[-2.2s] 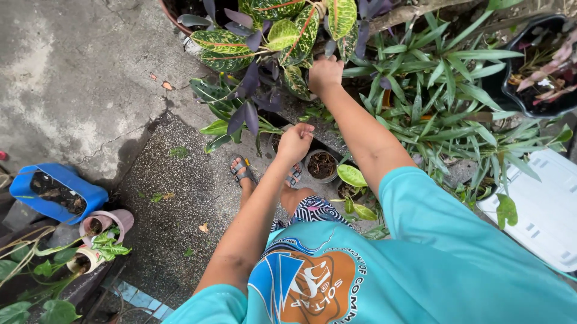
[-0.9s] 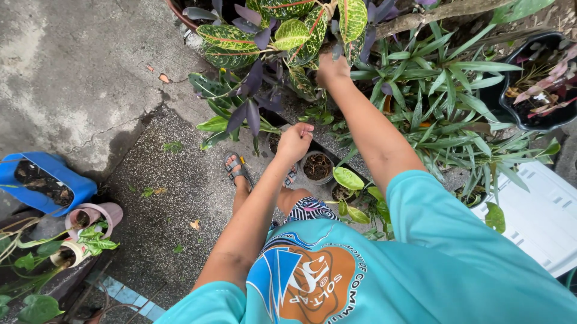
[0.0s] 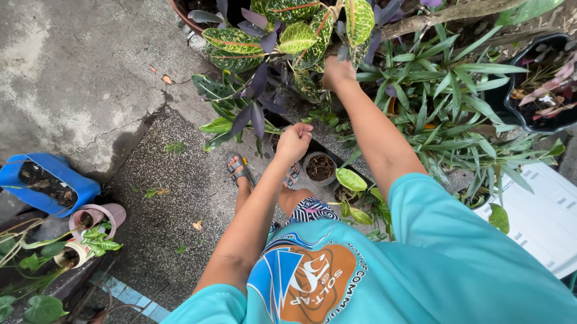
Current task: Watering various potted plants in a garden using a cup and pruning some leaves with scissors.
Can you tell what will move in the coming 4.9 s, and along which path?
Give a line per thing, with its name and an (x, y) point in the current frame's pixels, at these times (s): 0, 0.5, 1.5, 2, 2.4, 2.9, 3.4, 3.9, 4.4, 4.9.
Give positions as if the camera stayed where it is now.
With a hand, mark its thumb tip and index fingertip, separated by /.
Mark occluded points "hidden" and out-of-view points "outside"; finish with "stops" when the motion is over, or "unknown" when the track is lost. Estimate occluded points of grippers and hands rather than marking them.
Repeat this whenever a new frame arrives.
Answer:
blue-handled scissors: hidden (346, 102) (214, 193) (248, 209) (294, 218) (356, 248) (407, 262) (434, 264) (417, 278) (382, 297)
left hand: (309, 134)/(310, 128) (310, 136)/(311, 130) (260, 184)/(266, 176) (272, 205)/(279, 198) (289, 212)/(296, 209) (334, 227)/(342, 225) (384, 254)/(395, 248) (397, 256)/(412, 249) (387, 256)/(404, 251) (369, 276)/(388, 276)
right hand: (328, 78)/(331, 70) (349, 106)/(353, 94) (220, 207)/(226, 190) (235, 213)/(244, 204) (295, 223)/(292, 217) (358, 249)/(346, 250) (403, 266)/(396, 259) (430, 270)/(423, 260) (413, 283)/(409, 272) (376, 303)/(373, 292)

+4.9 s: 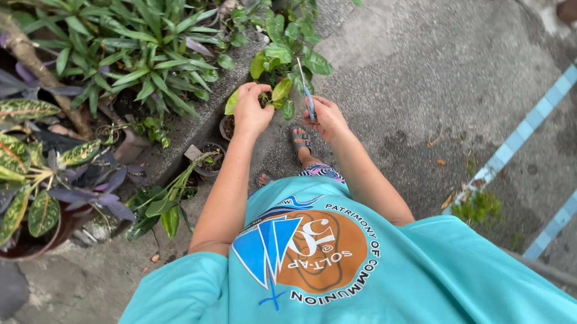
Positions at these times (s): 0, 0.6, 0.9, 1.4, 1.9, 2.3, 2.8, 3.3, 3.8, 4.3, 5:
blue-handled scissors: (306, 90) (321, 93) (376, 75) (477, 52) (514, 61) (536, 19) outside outside outside outside outside
left hand: (270, 106)/(266, 88) (293, 104)/(292, 95) (345, 97)/(345, 81) (434, 75)/(441, 58) (468, 78)/(470, 67) (503, 22)/(507, 17) outside outside outside outside outside
right hand: (309, 98)/(305, 98) (323, 99)/(321, 89) (377, 80)/(376, 71) (469, 61)/(473, 56) (513, 66)/(506, 66) (535, 22)/(525, 25) outside outside outside outside outside

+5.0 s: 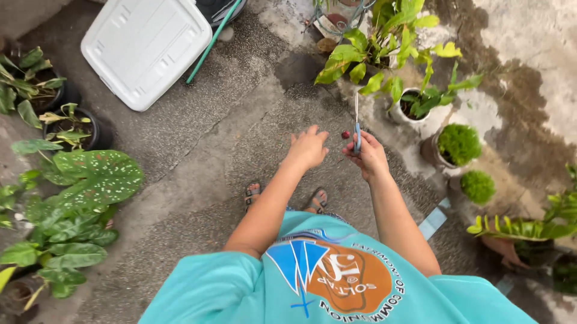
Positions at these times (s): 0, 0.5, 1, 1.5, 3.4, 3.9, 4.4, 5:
blue-handled scissors: (357, 127) (297, 97) (270, 70) (308, 66) hidden hidden (290, 26) (215, 111)
left hand: (326, 152)/(326, 134) (290, 122)/(285, 111) (251, 88)/(248, 80) (281, 80)/(279, 75) (285, 52)/(284, 47) (291, 49)/(290, 45) (275, 56)/(274, 53) (224, 71)/(219, 65)
right hand: (356, 135)/(354, 133) (294, 103)/(296, 103) (266, 74)/(269, 76) (304, 68)/(306, 73) unknown

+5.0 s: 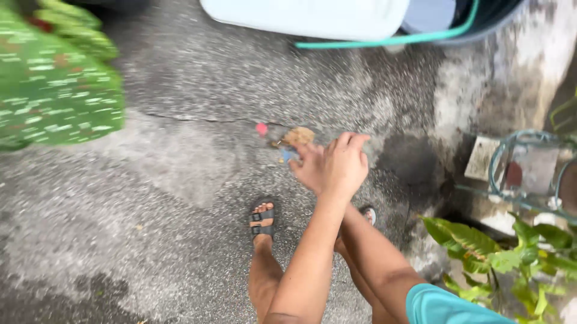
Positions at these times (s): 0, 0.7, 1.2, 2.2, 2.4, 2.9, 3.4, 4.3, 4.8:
blue-handled scissors: (286, 153) (129, 271) (292, 217) (216, 288) (43, 300) (15, 320) outside outside outside
small pinkish-red flower: (261, 129) (111, 136) stops
left hand: (360, 153)/(365, 136) (214, 190)/(216, 152) outside/(174, 302) outside outside outside outside outside outside
right hand: (290, 164)/(293, 145) (149, 293)/(139, 257) (280, 238)/(283, 205) outside/(270, 238) outside/(142, 249) outside/(12, 266) outside outside outside

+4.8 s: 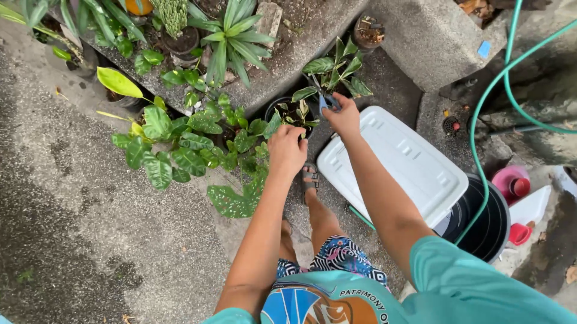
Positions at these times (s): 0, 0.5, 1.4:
blue-handled scissors: (323, 96) (316, 39) (311, 36)
left hand: (304, 141)/(303, 131) (305, 91)/(304, 83) (294, 92)/(292, 85)
right hand: (322, 109)/(333, 94) (319, 46)/(322, 37) (313, 41)/(317, 36)

